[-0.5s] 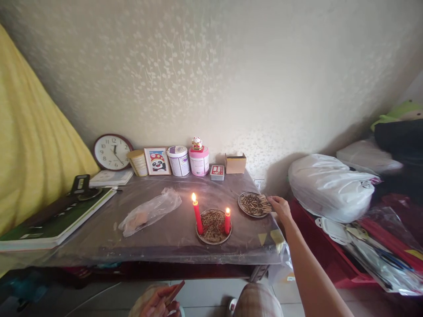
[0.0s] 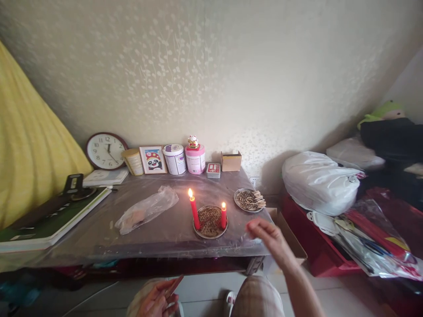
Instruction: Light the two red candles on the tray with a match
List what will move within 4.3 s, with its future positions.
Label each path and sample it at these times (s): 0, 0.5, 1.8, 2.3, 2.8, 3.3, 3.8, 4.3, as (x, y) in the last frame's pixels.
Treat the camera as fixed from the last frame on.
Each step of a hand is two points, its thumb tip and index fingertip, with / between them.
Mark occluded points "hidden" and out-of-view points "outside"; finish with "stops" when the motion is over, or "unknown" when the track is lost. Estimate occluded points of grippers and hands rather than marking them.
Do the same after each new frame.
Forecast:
right hand: (250, 222)/(248, 230) (185, 279)/(184, 292) (179, 286)/(179, 286) stops

